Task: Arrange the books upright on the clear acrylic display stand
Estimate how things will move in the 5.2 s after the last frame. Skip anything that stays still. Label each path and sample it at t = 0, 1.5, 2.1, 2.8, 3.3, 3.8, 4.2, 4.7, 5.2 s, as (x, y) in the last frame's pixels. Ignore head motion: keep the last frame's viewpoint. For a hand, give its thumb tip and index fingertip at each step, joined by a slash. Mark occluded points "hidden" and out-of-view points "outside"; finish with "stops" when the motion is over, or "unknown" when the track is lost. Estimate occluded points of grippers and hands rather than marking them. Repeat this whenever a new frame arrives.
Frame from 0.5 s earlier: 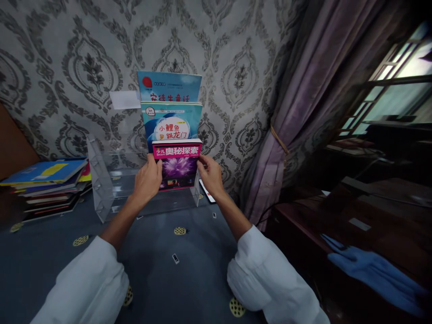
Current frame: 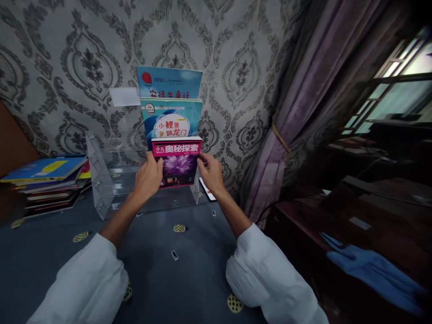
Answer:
blue book with yellow heart: (46, 168) (43, 168) (39, 175) (36, 185) (42, 241) (46, 245) (58, 257) (74, 274) (141, 264)
left hand: (161, 159)/(157, 157) (78, 168)/(65, 176) (49, 189)/(33, 197) (36, 202)/(44, 186) (39, 268)/(48, 233) (58, 221)/(53, 214) unknown
right hand: (197, 159)/(192, 153) (185, 224)/(179, 230) (186, 225)/(180, 230) (186, 226)/(180, 230) (185, 227)/(180, 230) (188, 227)/(181, 229) (189, 226)/(180, 230) (189, 228)/(180, 232) (187, 229)/(177, 231)

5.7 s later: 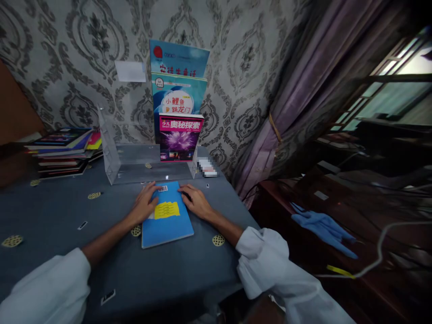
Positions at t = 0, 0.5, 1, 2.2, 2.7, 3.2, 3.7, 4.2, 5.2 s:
blue book with yellow heart: (166, 212) (166, 212) (166, 212) (166, 211) (166, 210) (165, 207) (167, 212) (165, 209) (154, 224)
left hand: (156, 197)/(161, 188) (150, 200)/(153, 196) (149, 201)/(154, 197) (173, 197)/(178, 188) (179, 213)/(189, 205) (185, 248)/(201, 236) (158, 196)/(164, 188) (150, 190)/(156, 184) (151, 189)/(154, 189)
right hand: (182, 195)/(175, 191) (173, 196)/(166, 192) (162, 195)/(157, 187) (179, 181)/(172, 179) (179, 182)/(172, 180) (178, 183)/(171, 181) (173, 189)/(168, 184) (148, 250)/(135, 236) (183, 190)/(179, 188)

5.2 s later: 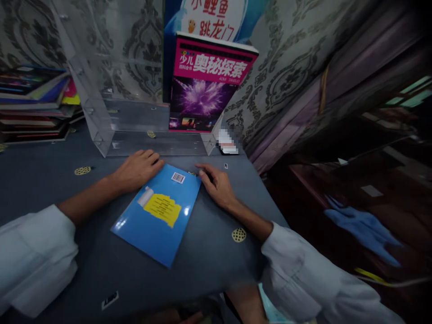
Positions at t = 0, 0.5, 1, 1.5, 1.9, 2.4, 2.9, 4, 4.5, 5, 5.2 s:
blue book with yellow heart: (161, 210) (154, 211) (154, 210) (154, 211) (156, 214) (161, 204) (164, 196) (164, 219) (164, 274) (171, 244) (169, 203)
left hand: (156, 166)/(159, 166) (197, 213)/(192, 184) (189, 205)/(191, 183) (194, 207)/(191, 190) (161, 199)/(164, 183) (158, 190)/(156, 177) (155, 187)/(154, 175) (153, 209)/(159, 191) (146, 277)/(155, 240) (74, 274)/(131, 221) (118, 227)/(139, 185)
right hand: (198, 172)/(192, 167) (204, 176)/(194, 176) (210, 173)/(199, 173) (203, 180)/(195, 184) (198, 194)/(193, 194) (191, 180)/(184, 177) (184, 175)/(177, 167) (179, 269)/(173, 224) (196, 300)/(175, 284) (199, 251)/(189, 231) (190, 212)/(179, 196)

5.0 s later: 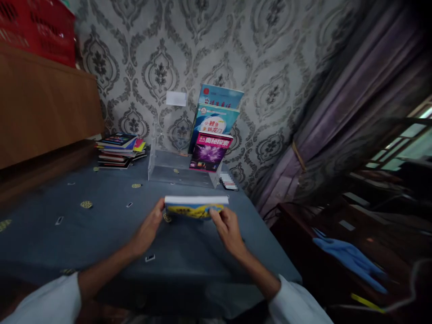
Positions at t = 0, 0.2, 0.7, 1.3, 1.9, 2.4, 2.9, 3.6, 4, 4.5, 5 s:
blue book with yellow heart: (196, 208) (194, 195) (189, 191) (179, 204) (176, 206) (173, 207) (166, 205) stops
left hand: (161, 204)/(177, 199) (176, 193)/(179, 186) (174, 172)/(183, 177) (169, 194)/(166, 186) (169, 194)/(169, 187) (167, 191)/(168, 185) (175, 200)/(172, 191) (183, 215)/(182, 201) stops
right hand: (209, 207)/(203, 212) (205, 199)/(198, 198) (197, 192)/(193, 194) (187, 197)/(188, 203) (193, 203)/(193, 203) (195, 193)/(192, 188) (196, 202)/(191, 199) (197, 199)/(190, 196) (198, 198)/(191, 195) (199, 198)/(192, 195) (197, 201)/(189, 200)

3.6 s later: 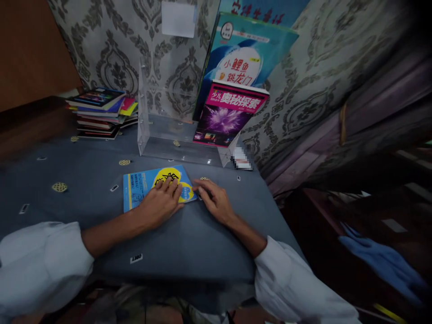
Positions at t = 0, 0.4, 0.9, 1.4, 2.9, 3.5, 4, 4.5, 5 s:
blue book with yellow heart: (158, 189) (157, 190) (157, 190) (156, 190) (160, 194) (169, 185) (169, 185) (168, 184) (170, 181)
left hand: (181, 204)/(180, 186) (181, 201)/(180, 187) (181, 200)/(180, 187) (182, 201)/(180, 186) (160, 178)/(159, 175) (163, 172)/(161, 170) (162, 172)/(162, 168) stops
right hand: (198, 188)/(190, 182) (200, 187)/(191, 182) (202, 187)/(193, 182) (198, 191)/(189, 188) (188, 190)/(184, 183) (185, 172)/(181, 163) (186, 172)/(180, 165) (190, 208)/(183, 202) (190, 209)/(182, 197)

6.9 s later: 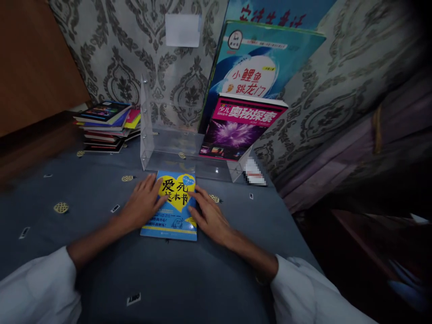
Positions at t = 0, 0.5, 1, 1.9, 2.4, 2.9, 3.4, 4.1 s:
blue book with yellow heart: (173, 204) (172, 203) (178, 204) (182, 208) (181, 211) (181, 211) (182, 212) (171, 224)
left hand: (168, 197)/(166, 183) (159, 172)/(161, 173) (161, 167)/(174, 176) (183, 198)/(185, 187) (182, 199)/(184, 187) (181, 199)/(184, 187) (181, 199)/(184, 187) (186, 204)/(186, 198)
right hand: (189, 207)/(186, 194) (185, 208)/(184, 189) (189, 203)/(195, 181) (195, 191)/(186, 182) (198, 200)/(191, 189) (203, 241)/(193, 221) (207, 265)/(193, 244) (162, 308)/(158, 276)

